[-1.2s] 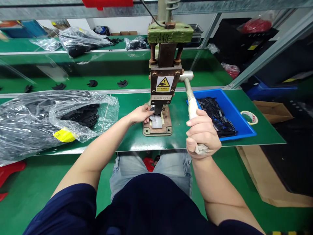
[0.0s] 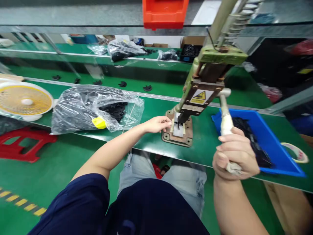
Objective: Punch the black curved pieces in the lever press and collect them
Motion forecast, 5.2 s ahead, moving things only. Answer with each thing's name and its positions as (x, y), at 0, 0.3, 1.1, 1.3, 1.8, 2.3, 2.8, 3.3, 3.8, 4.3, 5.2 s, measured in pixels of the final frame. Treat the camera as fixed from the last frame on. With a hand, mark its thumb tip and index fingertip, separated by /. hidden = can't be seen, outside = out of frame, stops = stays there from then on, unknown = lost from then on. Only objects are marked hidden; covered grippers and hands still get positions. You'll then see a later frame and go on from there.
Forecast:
black curved piece: hidden hidden hidden (120, 115) (134, 121) stops
black curved piece: hidden hidden hidden hidden hidden (133, 109) (161, 121) (171, 121) stops
left hand: (171, 124)/(170, 125) (121, 115)/(120, 111) (120, 117)/(121, 114) (115, 116)/(119, 113) (133, 121)/(136, 118) (132, 113)/(131, 109) (162, 123)/(161, 123) (174, 121)/(169, 122) (178, 122)/(171, 123) (176, 121)/(171, 120) (177, 123)/(171, 123)
right hand: (214, 151)/(218, 156) (215, 152)/(219, 154) (213, 150)/(218, 155) (213, 150)/(218, 155) (213, 150)/(217, 155) (215, 150)/(217, 155) (216, 151)/(218, 156) (216, 152)/(218, 157) (216, 152)/(218, 156) (217, 154)/(217, 156) (219, 155)/(217, 158)

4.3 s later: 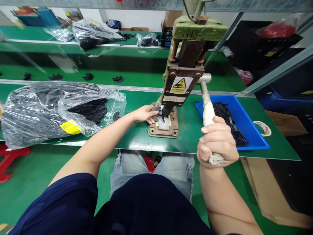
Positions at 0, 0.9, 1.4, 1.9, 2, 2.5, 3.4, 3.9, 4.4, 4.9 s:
tape-wrapped press lever: (208, 112) (208, 113) (284, 52) (292, 64) stops
black curved piece: (163, 117) (163, 117) (162, 117) (155, 139) (154, 141) (146, 144) (151, 162) (142, 87) (133, 79) (133, 79)
black curved piece: (156, 113) (157, 114) (157, 115) (154, 131) (154, 132) (148, 133) (155, 134) hidden hidden hidden
left hand: (162, 113)/(157, 113) (163, 115)/(157, 115) (162, 114)/(156, 116) (159, 130)/(150, 132) (160, 132)/(151, 134) (159, 134)/(147, 134) (159, 136)/(153, 134) (144, 88)/(143, 92) (139, 113)/(138, 121) (127, 126)/(125, 123)
right hand: (201, 146)/(202, 148) (203, 147)/(202, 149) (292, 98)/outside (156, 135)/(159, 130) (155, 136)/(158, 133) (158, 139)/(157, 135) (161, 142)/(160, 138) (178, 147)/(177, 139) (227, 131)/(227, 129) (224, 123)/(228, 126)

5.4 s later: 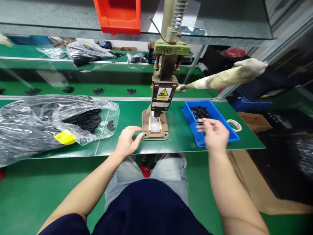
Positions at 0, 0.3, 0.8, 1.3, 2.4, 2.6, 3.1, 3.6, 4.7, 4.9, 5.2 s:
tape-wrapped press lever: (223, 78) (223, 78) (223, 78) (223, 78) (185, 111) stops
black curved piece: (111, 125) (111, 125) (111, 125) (111, 125) (109, 122) (111, 123) (130, 121) (131, 120) (128, 120) (135, 119) (134, 124)
small black strip: (201, 124) (160, 140) (155, 139) (151, 120) (153, 119) stops
left hand: (142, 135)/(142, 131) (161, 145)/(161, 139) (157, 145)/(157, 140) (148, 121)/(150, 120) (115, 123)/(109, 120) (116, 126)/(109, 123) (121, 117)/(119, 118) (130, 122)/(134, 116) (129, 119)/(129, 118) (134, 120)/(135, 118) (136, 122)/(134, 121)
right hand: (204, 121)/(201, 120) (165, 138)/(162, 136) (160, 139)/(156, 136) (245, 93)/(229, 74) (182, 135)/(186, 139) stops

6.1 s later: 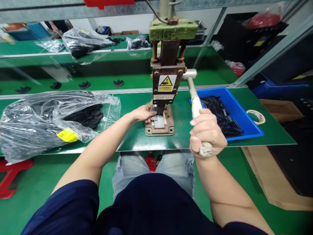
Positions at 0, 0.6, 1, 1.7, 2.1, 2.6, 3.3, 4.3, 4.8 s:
tape-wrapped press lever: (197, 108) (197, 105) (194, 103) (195, 105) (193, 106) (192, 106) (194, 105) (254, 52) (254, 52)
black curved piece: (154, 112) (157, 115) (156, 115) (156, 115) (156, 115) (156, 115) (156, 115) (147, 118) (150, 132)
black curved piece: hidden hidden (94, 108) (100, 105) (143, 114) (151, 111) (152, 112) (143, 117) (147, 129)
left hand: (160, 114)/(155, 113) (156, 117)/(155, 115) (92, 113)/(94, 110) (101, 105)/(102, 105) (146, 112)/(141, 115) (155, 112)/(150, 113) (156, 113)/(151, 113) (147, 114)/(140, 118) (153, 127)/(144, 129)
right hand: (190, 135)/(195, 140) (188, 135)/(195, 139) (188, 135)/(196, 137) (187, 133)/(195, 138) (188, 135)/(195, 138) (189, 134)/(194, 138) (191, 136)/(195, 139) (155, 128)/(160, 115) (153, 132)/(153, 130)

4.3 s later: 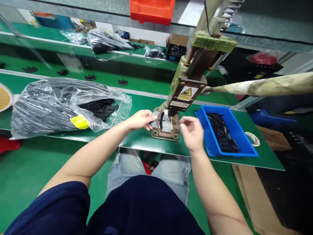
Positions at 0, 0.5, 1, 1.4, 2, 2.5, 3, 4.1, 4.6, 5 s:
tape-wrapped press lever: (259, 87) (259, 87) (259, 87) (259, 87) (259, 87) (259, 87) (259, 87) (259, 87) (259, 87) (273, 86)
black curved piece: (161, 121) (165, 133) (166, 135) (153, 120) (149, 85) stops
black curved piece: (155, 119) (158, 131) (162, 129) hidden hidden hidden hidden hidden hidden hidden
small black strip: hidden hidden hidden hidden hidden hidden hidden (166, 147) (168, 150) (165, 120)
left hand: (160, 118)/(152, 120) (166, 130)/(156, 130) (164, 132)/(156, 132) (154, 118)/(148, 122) (150, 104)/(148, 109) (142, 131)/(142, 131) (146, 150)/(149, 142) (160, 152)/(163, 148) (163, 153)/(161, 149) (161, 119)/(160, 119)
right hand: (169, 131)/(174, 121) (164, 134)/(163, 133) (166, 137)/(163, 135) (171, 138)/(171, 129) (223, 138)/(218, 134) (215, 135)/(214, 134) unknown

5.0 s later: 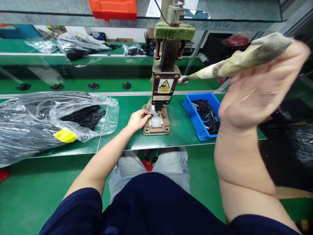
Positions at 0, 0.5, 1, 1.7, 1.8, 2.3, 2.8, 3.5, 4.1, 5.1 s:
tape-wrapped press lever: (235, 65) (203, 98) (189, 104) (188, 105) (189, 105) (191, 106) (192, 104) (187, 103) stops
black curved piece: hidden hidden hidden (103, 105) (114, 105) (152, 113) (153, 115) stops
black curved piece: hidden hidden hidden hidden hidden hidden hidden (96, 117) (123, 109) (149, 114)
left hand: (150, 115)/(149, 115) (153, 115)/(155, 114) (146, 113)/(146, 110) (106, 107)/(105, 109) (115, 106)/(115, 111) (155, 112)/(151, 115) (158, 114)/(155, 114) (96, 121)/(93, 115) (124, 112)/(121, 113) (153, 114)/(148, 115)
right hand: (207, 92)/(205, 90) (203, 119)/(203, 122) (186, 131)/(189, 135) (186, 130)/(189, 134) (187, 130)/(189, 135) (187, 131)/(189, 135) (187, 131)/(188, 135) (186, 130)/(189, 133) (186, 130)/(189, 134) (188, 129)/(188, 134)

